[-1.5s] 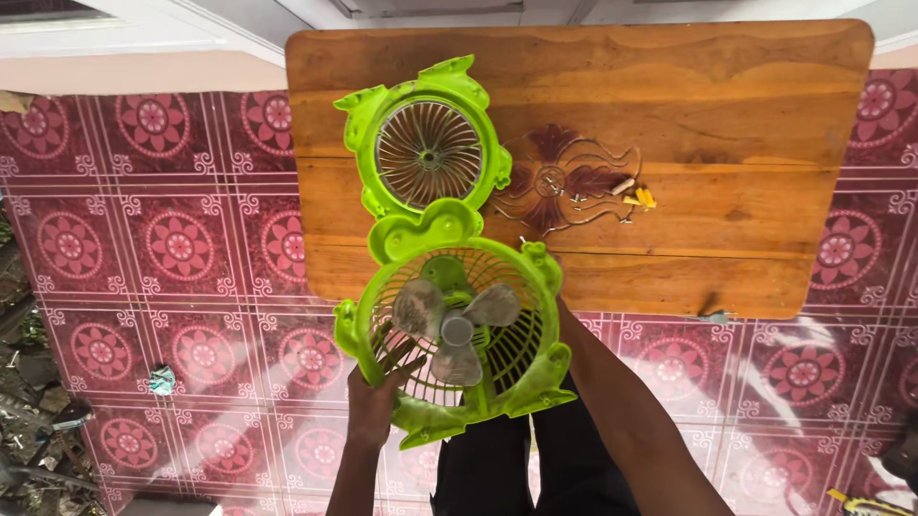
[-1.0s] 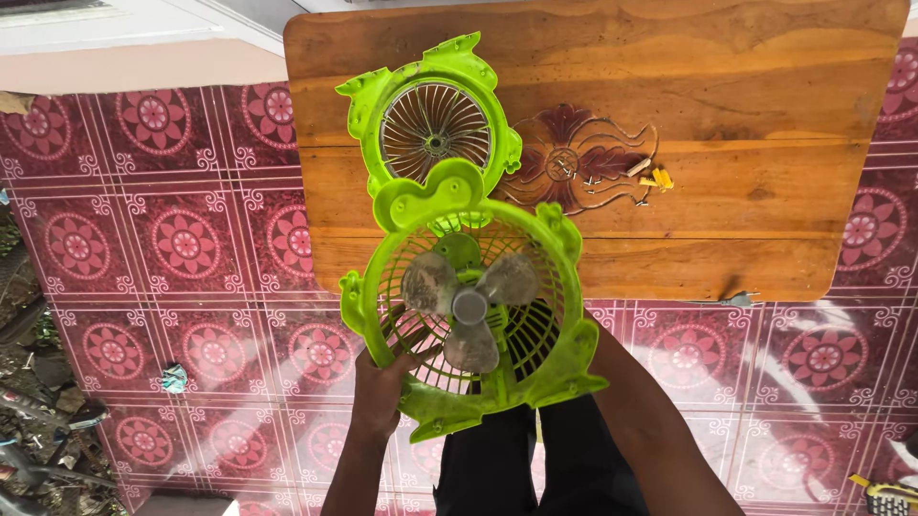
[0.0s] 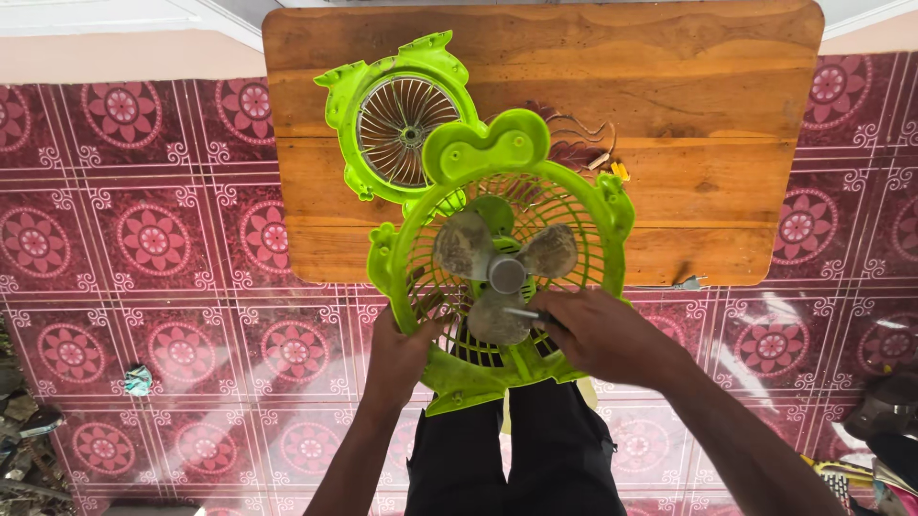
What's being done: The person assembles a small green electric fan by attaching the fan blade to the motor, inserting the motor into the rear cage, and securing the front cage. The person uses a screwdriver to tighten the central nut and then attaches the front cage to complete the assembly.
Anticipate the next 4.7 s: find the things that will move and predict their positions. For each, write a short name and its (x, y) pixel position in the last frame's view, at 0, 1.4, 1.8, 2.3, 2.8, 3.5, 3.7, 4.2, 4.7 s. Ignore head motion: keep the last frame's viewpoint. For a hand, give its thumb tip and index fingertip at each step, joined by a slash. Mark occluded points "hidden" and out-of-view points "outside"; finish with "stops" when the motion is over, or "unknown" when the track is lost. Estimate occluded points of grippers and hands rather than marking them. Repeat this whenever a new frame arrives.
green fan rear cage with gray blades: (505, 272) (517, 258) (521, 256) (525, 256) (521, 258) (469, 273) (419, 287) (404, 295) (456, 261)
small black-handled screwdriver: (535, 315) (544, 308) (538, 306) (540, 301) (542, 305) (716, 261) (644, 250) (557, 223) (560, 204)
left hand: (439, 320)/(437, 290) (455, 313)/(453, 282) (460, 310)/(456, 279) (460, 312)/(456, 283) (459, 313)/(458, 286) (420, 326)/(398, 280) (380, 343)/(357, 302) (370, 348)/(346, 308) (416, 311)/(396, 277)
right hand: (543, 327)/(530, 309) (542, 317)/(551, 300) (541, 313)/(547, 300) (537, 311)/(545, 297) (540, 316)/(546, 301) (689, 247)/(689, 276) (620, 250)/(625, 249) (545, 229)/(552, 218) (552, 204)/(553, 198)

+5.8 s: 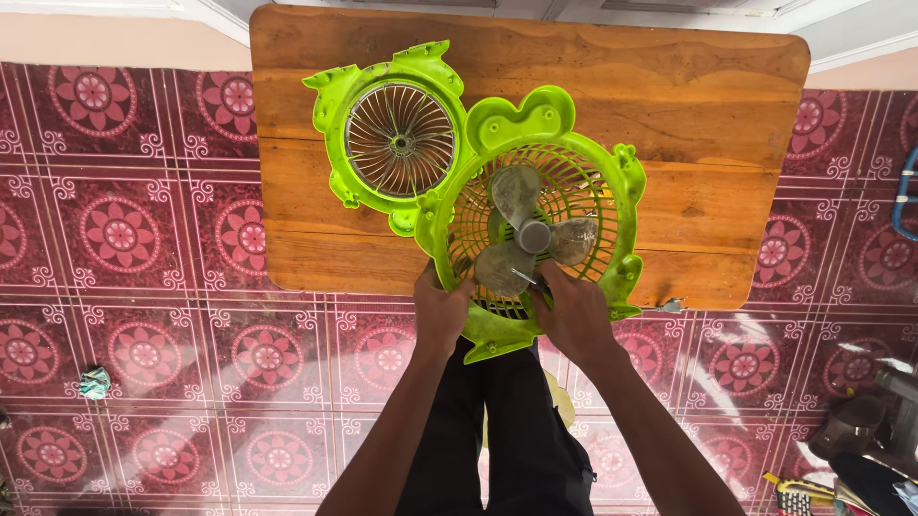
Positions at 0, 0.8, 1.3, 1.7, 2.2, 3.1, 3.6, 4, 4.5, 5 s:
small black-handled screwdriver: (536, 284) (537, 282) (570, 312) (549, 304) (553, 308) (538, 277) hidden hidden hidden hidden
right hand: (532, 293)/(542, 277) (523, 286)/(540, 278) (573, 318)/(571, 303) (555, 316)/(553, 301) (551, 315)/(552, 303) (541, 308)/(546, 301) (535, 300)/(551, 299) (543, 307)/(555, 291) stops

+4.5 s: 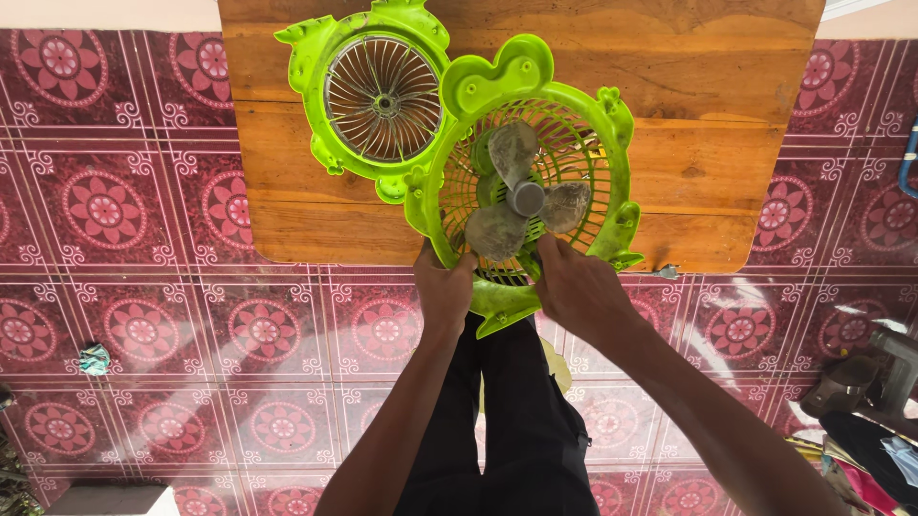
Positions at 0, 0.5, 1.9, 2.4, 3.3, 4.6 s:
green fan rear cage with gray blades: (524, 195) (524, 194) (559, 178) (567, 167) (570, 172) (559, 179)
left hand: (470, 255)/(455, 220) (472, 255)/(461, 228) (493, 251)/(479, 221) (495, 249)/(471, 209) (500, 248)/(471, 206) (481, 257)/(471, 221)
right hand: (539, 278)/(549, 257) (542, 273)/(552, 255) (582, 276)/(586, 247) (570, 255)/(594, 234) (585, 267)/(596, 231) (620, 300)/(637, 283)

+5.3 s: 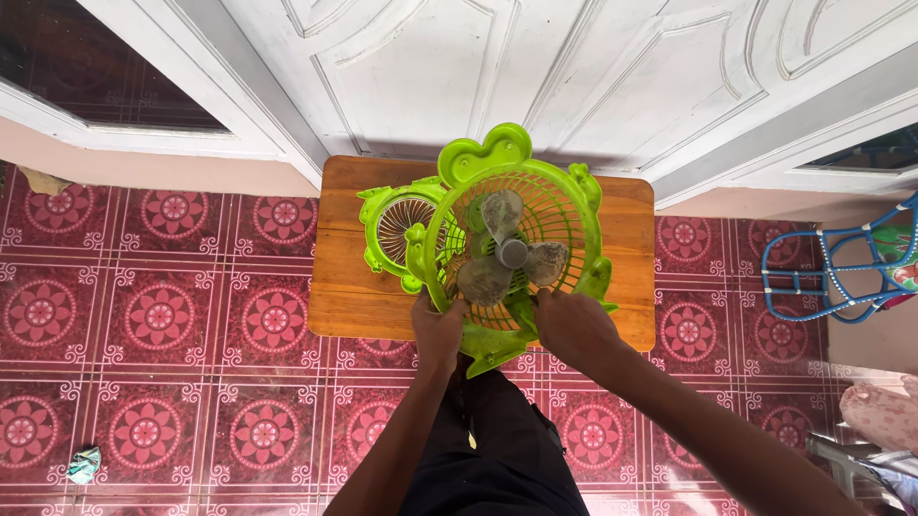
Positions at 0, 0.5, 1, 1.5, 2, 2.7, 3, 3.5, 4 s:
right hand: (542, 312)/(548, 301) (540, 314)/(537, 301) (530, 305)/(540, 292) (529, 301)/(547, 287) (529, 296)/(547, 282) (543, 308)/(548, 282) (532, 298)/(546, 293) (549, 310)/(545, 297) (543, 310)/(546, 295)

